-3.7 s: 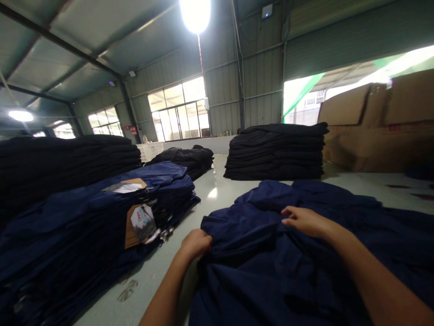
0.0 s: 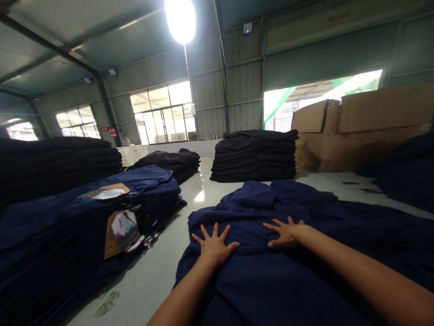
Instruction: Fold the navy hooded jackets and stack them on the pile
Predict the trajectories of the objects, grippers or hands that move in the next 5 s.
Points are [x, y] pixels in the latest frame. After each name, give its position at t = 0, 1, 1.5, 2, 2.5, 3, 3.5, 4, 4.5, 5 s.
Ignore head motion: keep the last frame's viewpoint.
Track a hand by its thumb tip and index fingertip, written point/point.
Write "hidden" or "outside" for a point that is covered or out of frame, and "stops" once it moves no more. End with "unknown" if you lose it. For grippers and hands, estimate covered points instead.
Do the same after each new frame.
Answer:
navy hooded jacket: [256, 263] [227, 250] [233, 254] [239, 255] [253, 269] [233, 268] [232, 260] stops
left hand: [240, 242]/[228, 226] [277, 236]/[272, 223] [311, 248]/[311, 239] [342, 255]/[337, 240] [261, 211]/[255, 204] [200, 217]/[192, 219] [199, 231]/[206, 211] [193, 226]/[186, 228] [174, 215]/[175, 216] [194, 245]/[189, 241]
right hand: [266, 245]/[263, 225] [289, 245]/[283, 234] [345, 220]/[340, 210] [352, 219]/[347, 217] [287, 232]/[276, 218] [285, 258]/[269, 226] [294, 242]/[264, 221] [293, 243]/[278, 230] [300, 237]/[283, 223] [297, 242]/[275, 227]

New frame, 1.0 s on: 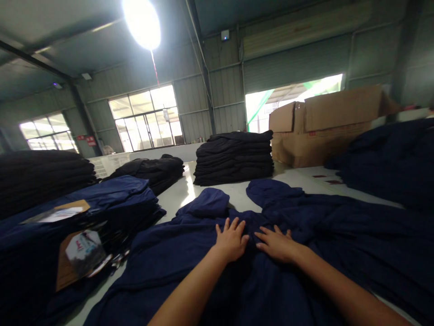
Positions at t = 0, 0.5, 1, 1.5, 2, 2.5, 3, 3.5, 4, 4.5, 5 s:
navy hooded jacket: [200, 258] [206, 261] [212, 261] [219, 276] [205, 276] [202, 269] [203, 271] [199, 273] [201, 272] [198, 272] [197, 273]
left hand: [247, 237]/[244, 224] [277, 245]/[279, 235] [303, 248]/[300, 234] [230, 214]/[227, 208] [172, 227]/[166, 230] [170, 243]/[178, 220] [165, 238]/[159, 241] [140, 229]/[143, 230] [163, 259]/[158, 255] [136, 246]/[138, 249] [148, 257]/[152, 246]
right hand: [259, 244]/[255, 233] [306, 214]/[304, 205] [313, 212]/[310, 210] [251, 233]/[242, 220] [254, 259]/[241, 228] [260, 242]/[233, 224] [260, 243]/[248, 231] [266, 235]/[252, 223] [264, 241]/[246, 228] [255, 255]/[234, 245] [235, 221]/[233, 217]

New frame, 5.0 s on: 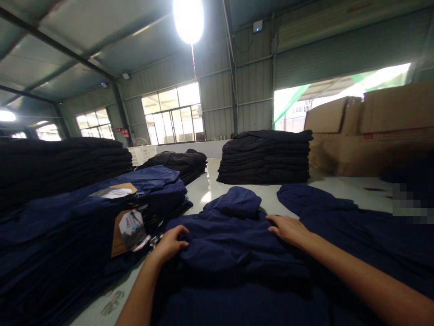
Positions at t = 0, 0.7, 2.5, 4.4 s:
navy hooded jacket: [232, 272] [228, 274] [233, 241] [227, 258]
left hand: [184, 245]/[187, 235] [209, 269]/[200, 234] [215, 203]/[214, 202] [192, 230]/[194, 235]
right hand: [273, 226]/[269, 221] [245, 251]/[245, 233] [253, 196]/[248, 192] [264, 220]/[262, 227]

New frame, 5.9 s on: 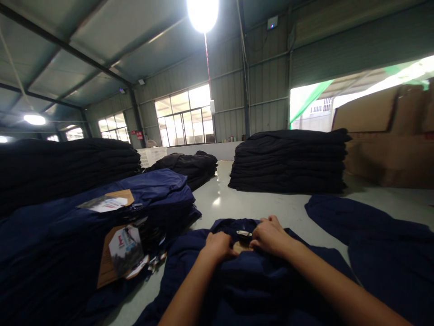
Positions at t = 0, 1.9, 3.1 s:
navy hooded jacket: [244, 281] [248, 282] [250, 306]
left hand: [239, 254]/[235, 249] [217, 222]/[217, 222] [242, 255]/[231, 232]
right hand: [252, 242]/[257, 247] [267, 219]/[263, 210] [254, 261]/[255, 236]

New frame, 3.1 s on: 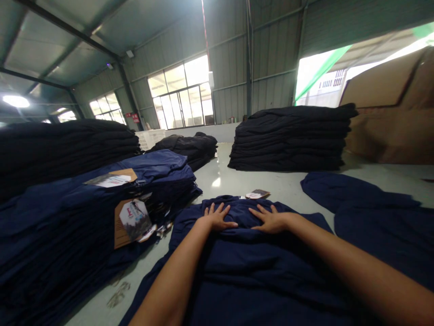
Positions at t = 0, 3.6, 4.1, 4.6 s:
navy hooded jacket: [244, 261] outside outside outside
left hand: [239, 224]/[229, 206] outside/[196, 248] [193, 319]/[226, 288] outside
right hand: [249, 227]/[251, 209] outside/[339, 300] outside/[329, 322] outside

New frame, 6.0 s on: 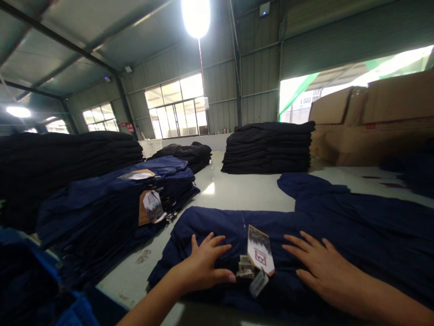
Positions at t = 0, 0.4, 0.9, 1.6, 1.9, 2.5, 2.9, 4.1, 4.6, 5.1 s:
navy hooded jacket: [244, 258] [243, 252] [244, 250] [244, 249] [244, 250] [244, 252] [242, 251] [241, 248] stops
left hand: [233, 283]/[233, 249] [243, 269]/[248, 259] [232, 260]/[238, 248] [232, 247]/[240, 246] [230, 240]/[241, 238] [237, 247]/[245, 232] [231, 251]/[246, 236] [238, 250]/[239, 242] [242, 256]/[240, 243] [235, 259]/[242, 248]
right hand: [298, 270]/[281, 250] [265, 275]/[248, 268] [267, 250]/[256, 230] [262, 272]/[246, 241] [265, 259]/[248, 232] [262, 256]/[248, 237] [264, 250]/[249, 236] [258, 246]/[242, 237] [259, 256]/[243, 236] [265, 259]/[245, 232]

